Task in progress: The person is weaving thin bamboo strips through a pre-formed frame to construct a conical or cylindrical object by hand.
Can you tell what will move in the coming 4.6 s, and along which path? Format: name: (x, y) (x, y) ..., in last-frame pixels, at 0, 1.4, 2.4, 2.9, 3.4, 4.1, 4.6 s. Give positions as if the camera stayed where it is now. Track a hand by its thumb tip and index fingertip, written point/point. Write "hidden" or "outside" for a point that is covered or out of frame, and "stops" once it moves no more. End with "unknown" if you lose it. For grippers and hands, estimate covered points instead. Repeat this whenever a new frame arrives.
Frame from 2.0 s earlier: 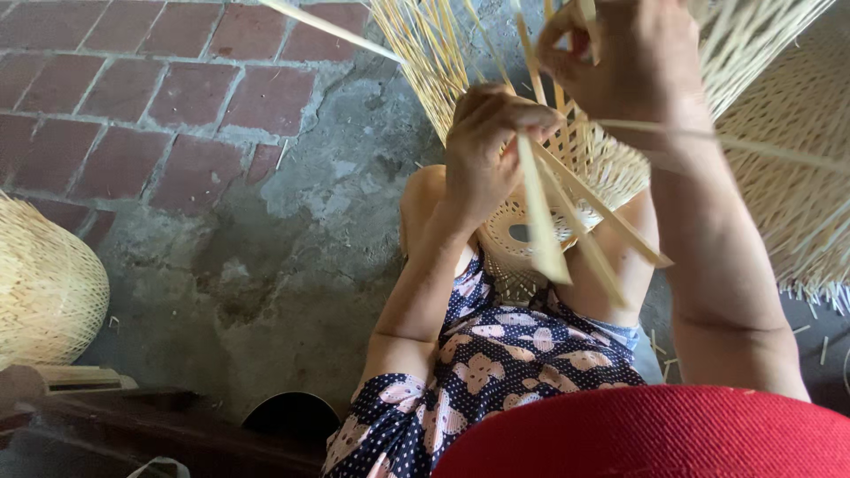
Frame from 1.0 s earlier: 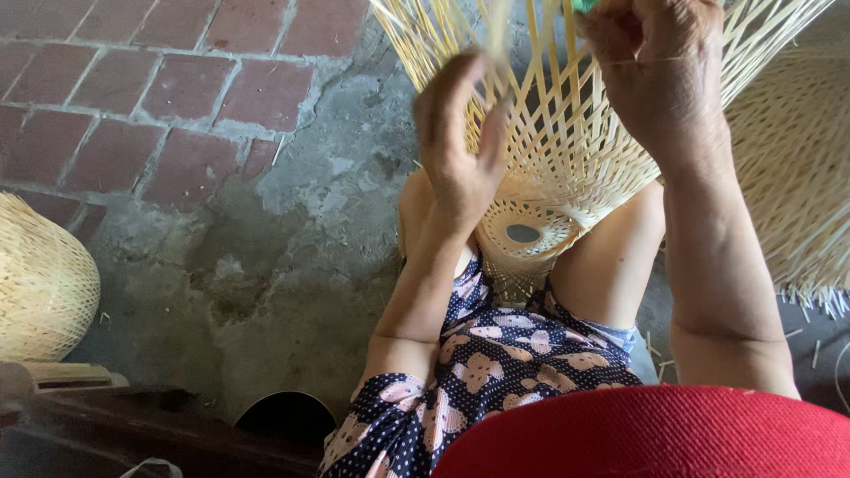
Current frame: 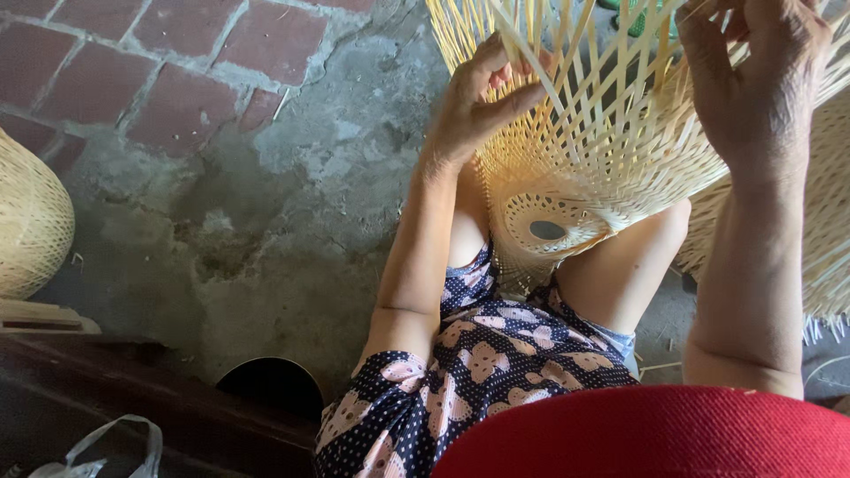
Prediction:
partly woven bamboo cone with long loose strips: (591, 126) (620, 149) (623, 135) (621, 132) stops
left hand: (537, 95)/(540, 65) (679, 128)/(678, 116) (663, 131)/(659, 88) (650, 151)/(654, 132) (639, 122)/(651, 107) (629, 127)/(634, 112) (634, 124)/(641, 115)
right hand: (708, 35)/(707, 28) (764, 98)/(762, 102) (734, 87)/(748, 73) (695, 100)/(712, 67) (718, 71)/(747, 76) (714, 91)/(740, 89) (705, 41)/(727, 23)

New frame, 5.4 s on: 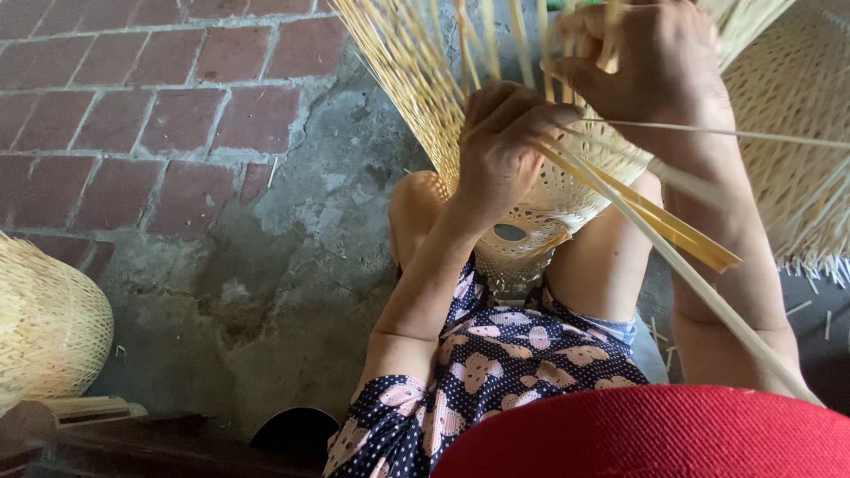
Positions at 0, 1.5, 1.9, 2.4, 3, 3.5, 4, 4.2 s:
left hand: (565, 121)/(563, 121) (552, 112)/(546, 111) (544, 102)/(542, 83) (494, 89)/(452, 51) (521, 104)/(493, 99) (538, 113)/(522, 95) (542, 110)/(524, 103) (542, 107)/(525, 93)
right hand: (565, 63)/(567, 40) (562, 70)/(569, 60) (594, 32)/(604, 22) (611, 31)/(633, 34) (621, 12)/(622, 21) (592, 29)/(603, 25) (587, 58)/(594, 43) (618, 33)/(633, 34)

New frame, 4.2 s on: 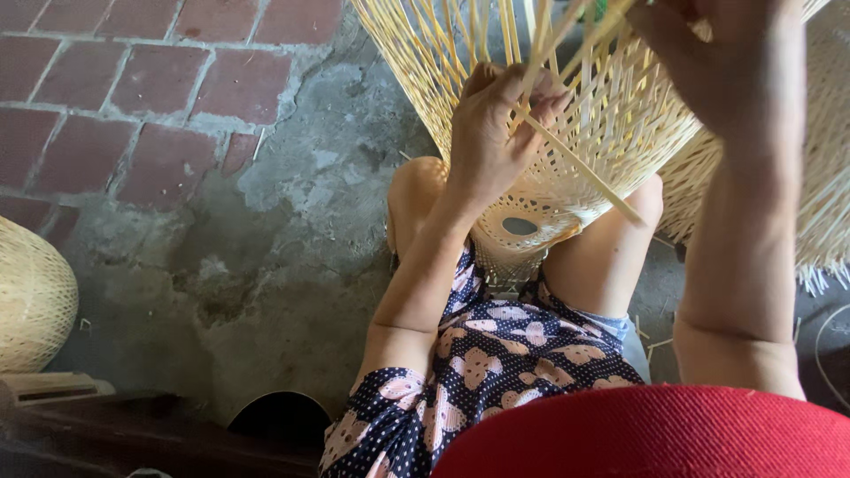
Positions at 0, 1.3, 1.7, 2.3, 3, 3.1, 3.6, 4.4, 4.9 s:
partly woven bamboo cone with long loose strips: (555, 126) (558, 130) (556, 132) (556, 132) (550, 129) (553, 130) (553, 130) (589, 136) (585, 148)
left hand: (566, 102)/(552, 85) (550, 117)/(545, 100) (544, 103)/(537, 94) (541, 108)/(540, 92) (528, 90)/(524, 80) (495, 84)/(483, 65) (480, 81)/(474, 77) (619, 104)/(608, 102) (587, 145)/(584, 111)

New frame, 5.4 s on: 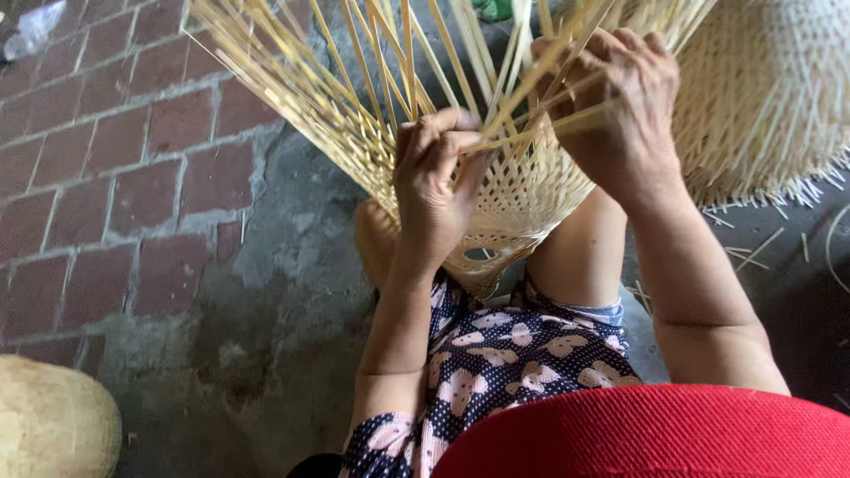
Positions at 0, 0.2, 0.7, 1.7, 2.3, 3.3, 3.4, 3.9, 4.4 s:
partly woven bamboo cone with long loose strips: (485, 159) (481, 152) (472, 158) (474, 151) (470, 157) (466, 159) (470, 157) (503, 147) (473, 142)
left hand: (492, 147)/(479, 129) (501, 154)/(470, 104) (516, 155)/(506, 145) (499, 147)/(496, 137) (495, 135)/(480, 120) (484, 142)/(483, 144) (486, 145)/(485, 142) (473, 143)/(454, 145) (448, 130)/(409, 119)
right hand: (547, 76)/(550, 58) (539, 82)/(540, 67) (533, 106)/(543, 97) (510, 59)/(516, 39) (544, 112)/(527, 78) (481, 85)/(479, 54) (481, 82)/(478, 42) (497, 110)/(492, 91) (483, 70)/(474, 63)

